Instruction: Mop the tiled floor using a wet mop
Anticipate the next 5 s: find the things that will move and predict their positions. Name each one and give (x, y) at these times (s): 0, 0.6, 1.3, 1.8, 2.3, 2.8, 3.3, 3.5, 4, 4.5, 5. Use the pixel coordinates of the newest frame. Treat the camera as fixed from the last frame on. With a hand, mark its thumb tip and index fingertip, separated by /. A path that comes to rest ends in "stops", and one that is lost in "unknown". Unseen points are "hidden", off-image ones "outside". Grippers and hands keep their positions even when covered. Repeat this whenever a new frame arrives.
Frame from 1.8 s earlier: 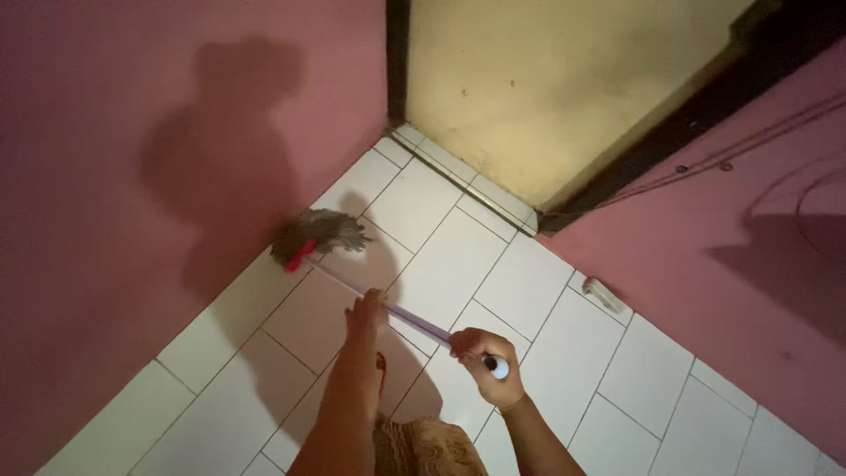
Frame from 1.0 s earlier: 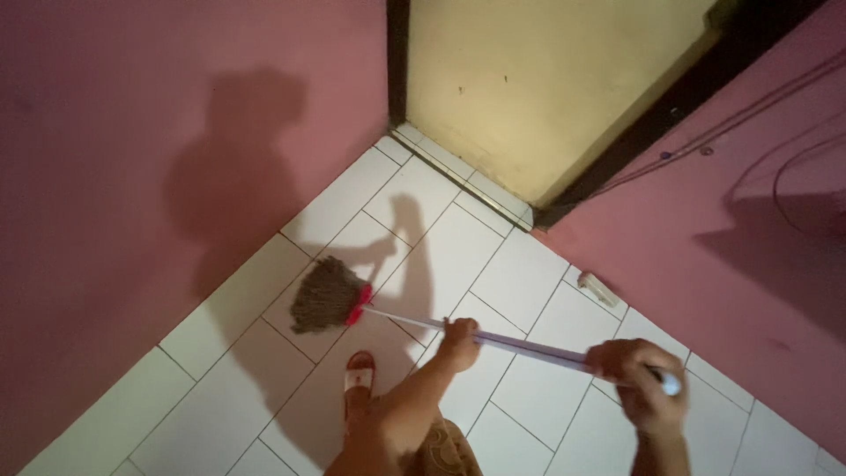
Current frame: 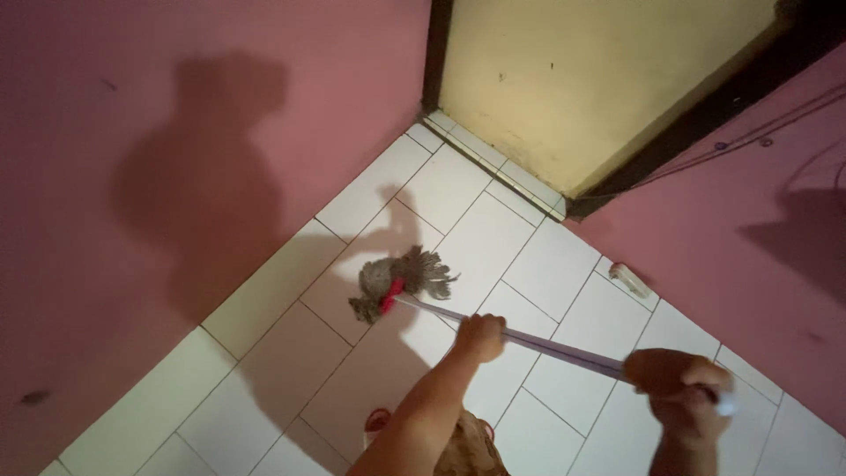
string mop with red clamp and lavender handle: (447, 313) (295, 316) (214, 415) (322, 314) (467, 350) (640, 436) (659, 399) (674, 415) outside (747, 474) outside
left hand: (507, 338)/(499, 331) (347, 328)/(355, 318) (287, 399)/(282, 392) (359, 325)/(356, 308) (478, 370)/(483, 355) (604, 456)/(615, 436) outside/(650, 430) outside/(663, 439) outside outside outside
right hand: (692, 398)/(681, 383) (400, 370)/(411, 383) (287, 410)/(302, 424) (378, 410)/(397, 431) outside outside outside outside outside outside outside

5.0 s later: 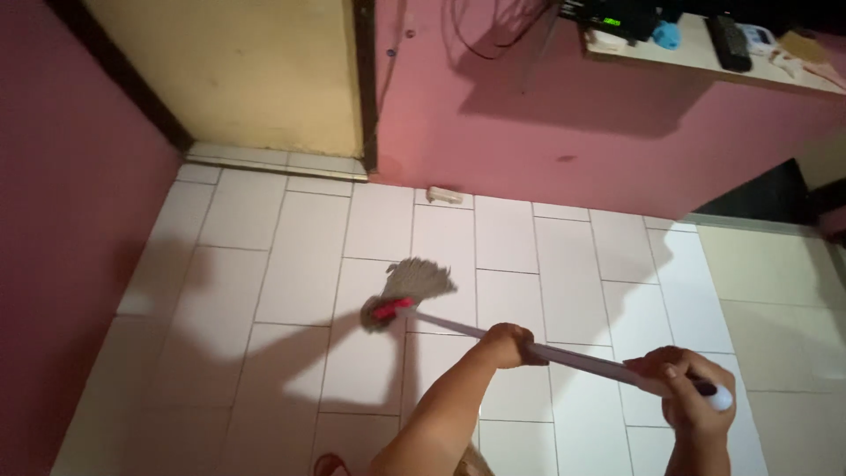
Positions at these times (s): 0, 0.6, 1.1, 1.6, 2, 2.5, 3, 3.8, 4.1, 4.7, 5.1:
string mop with red clamp and lavender handle: (463, 328) (262, 357) (95, 431) (193, 426) (318, 390) (462, 345) (519, 378) (305, 409) (212, 457) outside outside
left hand: (548, 364)/(527, 359) (351, 357)/(345, 352) (175, 435)/(199, 403) (295, 393)/(284, 380) (390, 371)/(383, 357) (504, 351)/(506, 344) (586, 405)/(567, 393) (382, 398)/(374, 393) (303, 416)/(305, 412) outside outside
right hand: (665, 369)/(669, 390) (387, 360)/(397, 376) (194, 456)/(197, 458) (301, 414)/(315, 420) (465, 401)/(477, 412) (645, 440)/(648, 463) outside (471, 468)/outside outside outside outside

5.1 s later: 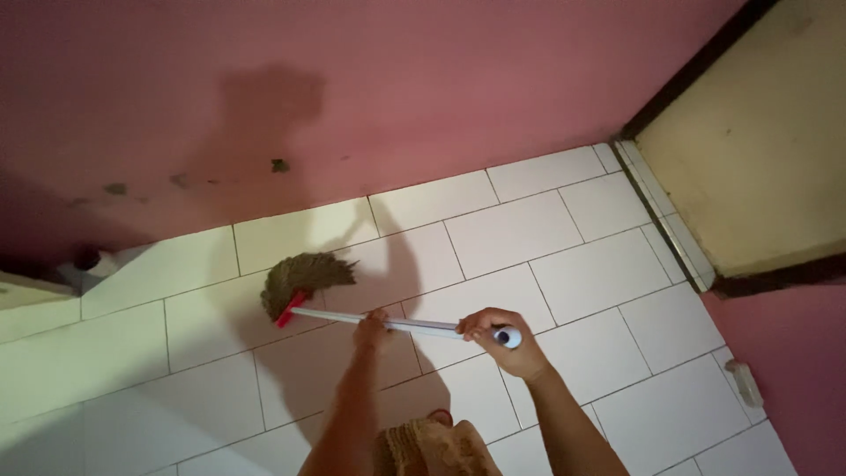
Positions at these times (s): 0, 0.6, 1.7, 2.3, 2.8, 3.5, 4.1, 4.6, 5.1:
string mop with red clamp and lavender handle: (344, 317) (357, 358) (601, 355) (628, 421) (535, 398) (347, 415) outside outside outside
left hand: (393, 329)/(388, 318) (408, 352)/(399, 348) (593, 380)/(597, 367) (676, 465)/(662, 449) (580, 416)/(572, 402) (414, 402)/(409, 384) (307, 449)/(285, 428) (368, 452)/(342, 438) (474, 448)/(467, 437)
right hand: (470, 332)/(482, 344) (500, 355)/(511, 362) outside outside outside (512, 469)/outside outside outside outside

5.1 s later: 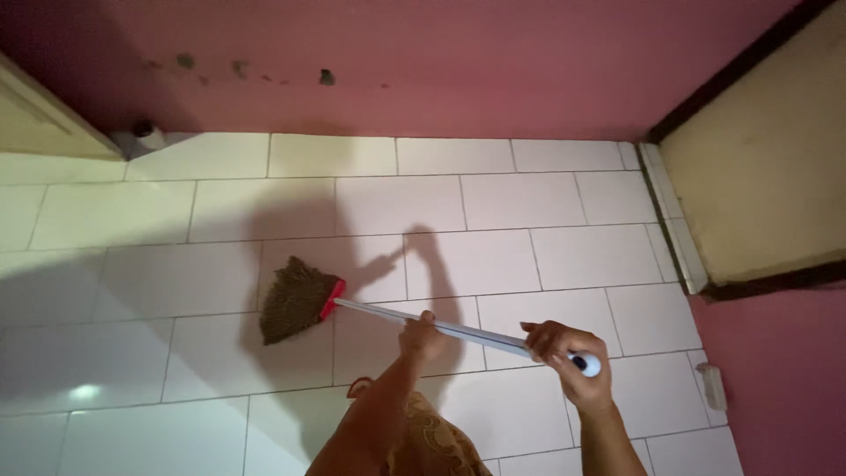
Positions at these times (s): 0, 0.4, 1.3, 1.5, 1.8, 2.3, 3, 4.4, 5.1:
string mop with red clamp and lavender handle: (391, 313) (477, 330) (558, 388) (526, 391) (459, 399) (335, 407) (225, 457) outside outside
left hand: (437, 328)/(433, 323) (507, 355)/(508, 345) (610, 423)/(599, 410) (585, 423)/(577, 408) (519, 418)/(515, 405) (406, 409)/(403, 393) (286, 449)/(290, 434) outside/(615, 457) outside
right hand: (550, 352)/(545, 367) (681, 423)/(684, 442) outside outside outside outside outside outside outside

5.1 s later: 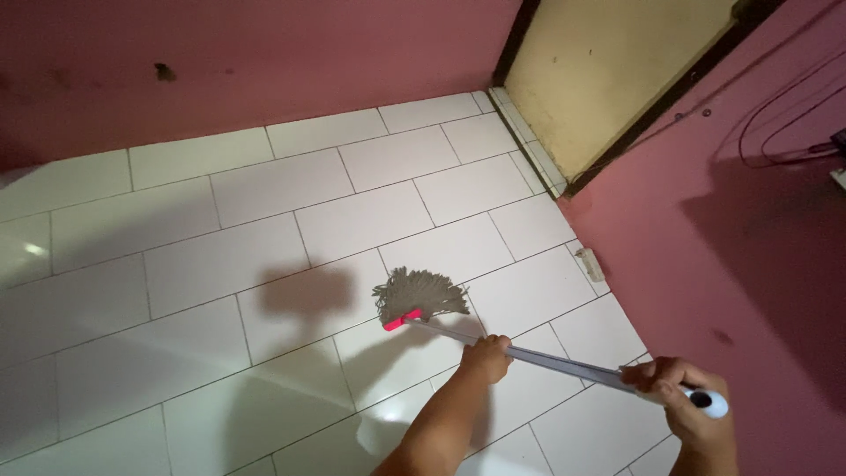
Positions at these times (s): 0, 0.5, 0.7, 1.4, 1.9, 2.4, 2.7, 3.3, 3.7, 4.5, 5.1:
string mop with red clamp and lavender handle: (452, 335) (365, 373) (317, 396) outside outside outside (330, 436) (433, 429) (367, 472) outside outside
left hand: (510, 358)/(507, 347) (434, 375)/(436, 366) (393, 386)/(394, 374) (219, 470)/(219, 443) outside (334, 426)/(320, 419) (395, 398)/(387, 384) (499, 389)/(490, 386) (429, 431)/(427, 409) outside outside
right hand: (659, 389)/(656, 394) (558, 406)/(564, 413) (492, 415)/(500, 423) outside outside (396, 467)/(414, 471) (494, 432)/(513, 438) (642, 374)/(641, 381) (570, 402)/(575, 407) outside outside

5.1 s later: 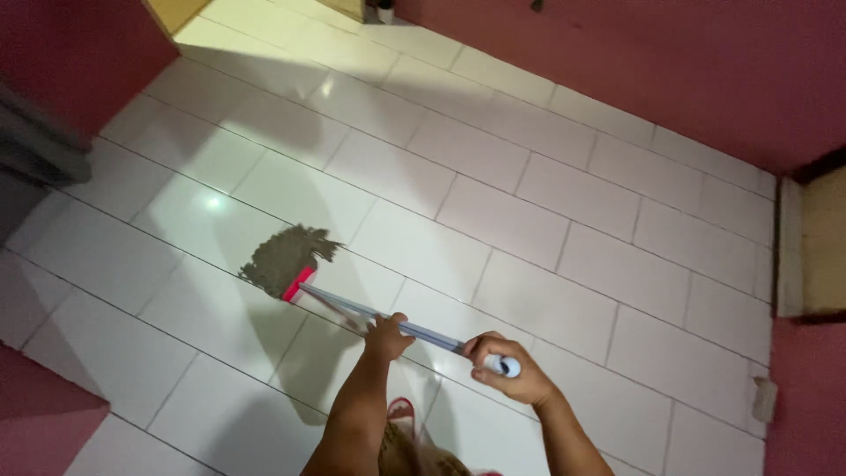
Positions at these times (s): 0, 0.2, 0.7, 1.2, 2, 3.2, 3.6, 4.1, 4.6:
string mop with red clamp and lavender handle: (357, 308) (405, 330) (518, 367) (658, 421) (596, 395) (352, 284) (312, 276) (355, 298) (480, 327)
left hand: (414, 337)/(405, 320) (463, 361)/(448, 334) (560, 395)/(547, 363) (691, 460)/(684, 432) (642, 437)/(639, 422) (395, 305)/(391, 297) (374, 310)/(364, 294) (421, 325)/(406, 302) (524, 343)/(514, 336)
right hand: (470, 373)/(479, 372) (544, 396)/(549, 404) outside outside outside (436, 328)/(442, 337) (381, 326)/(382, 317) (459, 348)/(455, 340) (587, 362)/(598, 387)

